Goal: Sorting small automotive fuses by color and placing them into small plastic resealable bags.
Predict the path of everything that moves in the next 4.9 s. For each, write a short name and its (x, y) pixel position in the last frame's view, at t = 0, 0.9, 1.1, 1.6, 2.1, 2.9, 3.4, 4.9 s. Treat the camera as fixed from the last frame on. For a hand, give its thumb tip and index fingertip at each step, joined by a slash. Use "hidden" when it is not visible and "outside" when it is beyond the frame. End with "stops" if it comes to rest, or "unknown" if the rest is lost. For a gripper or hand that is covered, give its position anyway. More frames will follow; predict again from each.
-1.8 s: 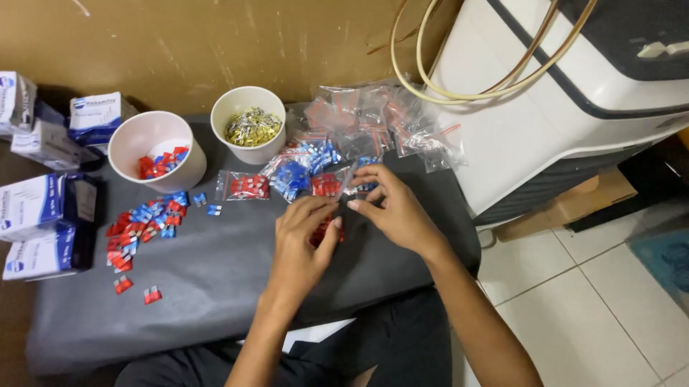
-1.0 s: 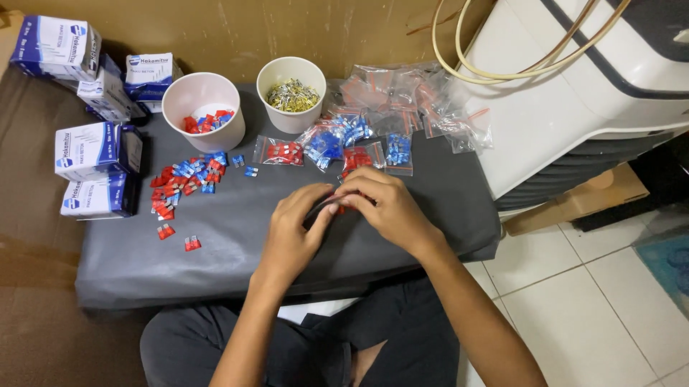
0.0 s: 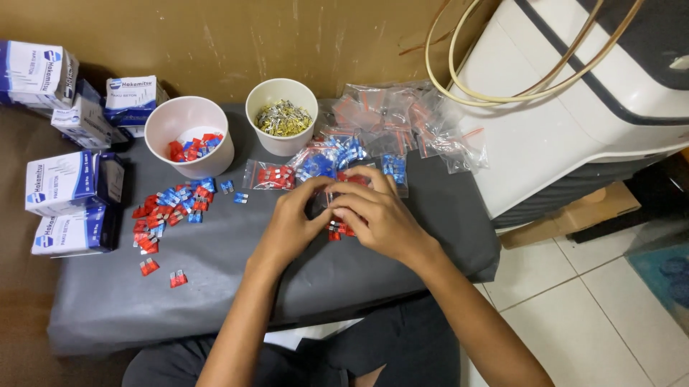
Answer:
small clear resealable bag: (324, 201) (322, 195) (317, 188) (318, 190) (317, 188) (317, 187) (307, 182) (304, 183)
red blade fuse: hidden hidden (362, 223) (360, 224) (334, 169) (343, 180) hidden hidden
left hand: (334, 211)/(336, 184) (323, 202)/(321, 182) (320, 200)/(315, 178) (323, 201)/(318, 177) (321, 199)/(318, 178) (321, 198)/(317, 176) (312, 193)/(306, 172) (299, 190)/(307, 169)
right hand: (337, 208)/(332, 207) (356, 206)/(334, 191) (372, 231)/(363, 214) (369, 227)/(363, 225) (338, 170)/(327, 155) (342, 182)/(341, 174) (340, 266)/(330, 253) (347, 200)/(341, 195)

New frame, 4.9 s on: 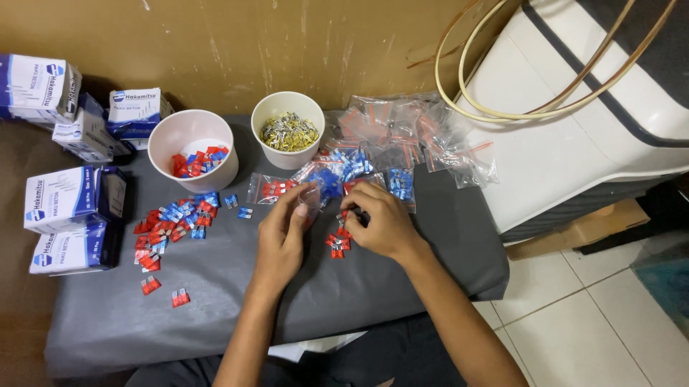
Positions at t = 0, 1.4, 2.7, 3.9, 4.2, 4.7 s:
small clear resealable bag: (308, 198) (326, 204) (326, 207) (318, 203) (318, 203) (327, 209)
red blade fuse: (346, 215) (346, 197) hidden hidden hidden hidden
red blade fuse: hidden hidden hidden (338, 231) (340, 235) (345, 203)
left hand: (302, 205)/(310, 184) (330, 218)/(327, 196) (324, 217)/(329, 196) (320, 213)/(320, 192) (320, 212)/(320, 193) (329, 221)/(331, 200)
right hand: (351, 214)/(345, 210) (346, 198)/(347, 193) (350, 194)/(349, 191) (341, 231)/(340, 219) (339, 232)/(337, 225) (347, 204)/(351, 203)

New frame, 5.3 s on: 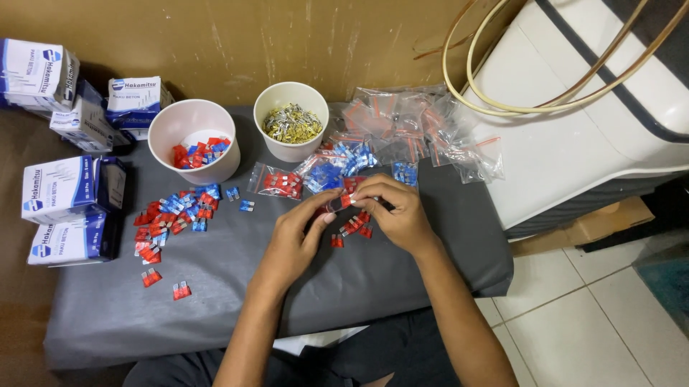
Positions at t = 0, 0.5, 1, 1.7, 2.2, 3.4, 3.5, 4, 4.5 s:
left hand: (331, 214)/(340, 193) (328, 211)/(339, 192) (329, 213)/(341, 192) (339, 226)/(337, 209) (343, 228)/(335, 192) (335, 223)/(335, 203) (331, 225)/(335, 205) (337, 225)/(333, 205) (339, 225)/(339, 196)
right hand: (354, 197)/(352, 199) (372, 185)/(370, 191) (344, 199)/(342, 192) (352, 198)/(356, 192) (355, 194)/(356, 191) (350, 199)/(349, 197) stops

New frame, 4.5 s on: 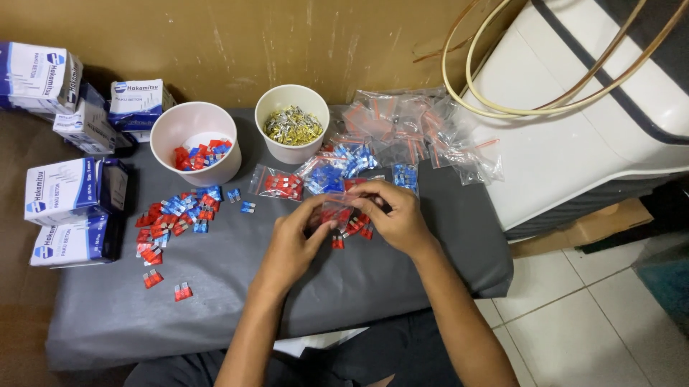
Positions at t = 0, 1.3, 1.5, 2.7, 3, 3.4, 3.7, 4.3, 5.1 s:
small clear resealable bag: (334, 211) (336, 209) (336, 209) (332, 214) (334, 213) (337, 212) (329, 213) (328, 211) (320, 202)
left hand: (339, 226)/(339, 197) (325, 210)/(338, 195) (337, 219)/(342, 198) (342, 223)/(341, 196) (344, 227)/(342, 197) (343, 228)/(340, 194) (343, 225)/(339, 194) (339, 219)/(339, 197) (328, 211)/(324, 190)
right hand: (351, 200)/(349, 193) (351, 202)/(349, 193) (351, 202)/(348, 192) (345, 219)/(342, 214) (349, 218)/(349, 217) (365, 219)/(354, 218) (362, 229)/(346, 218) (362, 232)/(337, 208) (345, 237)/(349, 221)

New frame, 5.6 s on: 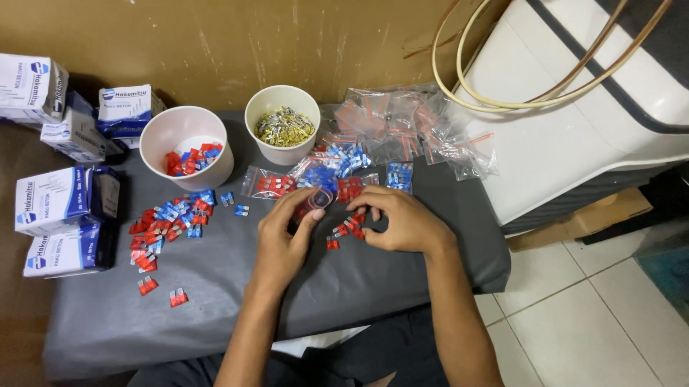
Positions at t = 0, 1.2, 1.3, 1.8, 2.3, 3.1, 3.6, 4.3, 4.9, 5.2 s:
small clear resealable bag: (313, 202) (312, 200) (314, 202) (329, 211) (314, 200) (312, 200) (319, 206) (327, 210) (310, 199) (310, 199)
red blade fuse: (340, 230) (335, 231) (340, 220) (353, 201) (339, 193) hidden hidden hidden hidden hidden
red blade fuse: hidden hidden hidden hidden (340, 224) (342, 226) (342, 206) (336, 207) hidden hidden
left hand: (321, 210)/(317, 191) (319, 206)/(315, 188) (322, 210)/(319, 191) (335, 224)/(335, 202) (318, 207)/(318, 190) (319, 207)/(312, 189) (325, 214)/(324, 193) (331, 220)/(332, 197) (314, 203)/(314, 187) (314, 204)/(314, 186)
right hand: (368, 231)/(349, 210) (335, 236)/(339, 230) (339, 213)/(344, 208) (351, 201)/(354, 196) (346, 197)/(343, 191) (338, 220)/(337, 218) (343, 203)/(345, 202) (343, 201)/(340, 200) (347, 233)/(339, 225) (342, 233)/(334, 226)

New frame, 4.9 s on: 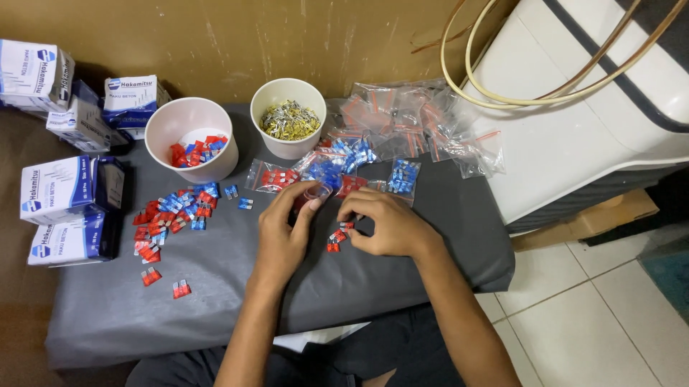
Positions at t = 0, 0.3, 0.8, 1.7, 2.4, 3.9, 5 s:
small clear resealable bag: (313, 196) (313, 196) (316, 195) (332, 205) (319, 198) (333, 202) (315, 195)
red blade fuse: (347, 226) (345, 225) (340, 204) (342, 200) hidden hidden hidden
red blade fuse: (338, 235) (338, 235) (338, 235) (338, 235) (333, 240) (351, 196) hidden
left hand: (316, 200)/(317, 183) (317, 200)/(317, 182) (317, 203)/(320, 183) (333, 215)/(341, 191) (315, 202)/(327, 185) (334, 214)/(337, 193) (302, 198)/(316, 178)
right hand: (350, 230)/(341, 222) (344, 231)/(337, 223) (342, 205)/(340, 202) (346, 196)/(344, 192) (334, 243)/(335, 239) (352, 193)/(357, 193) (341, 223)/(348, 218)

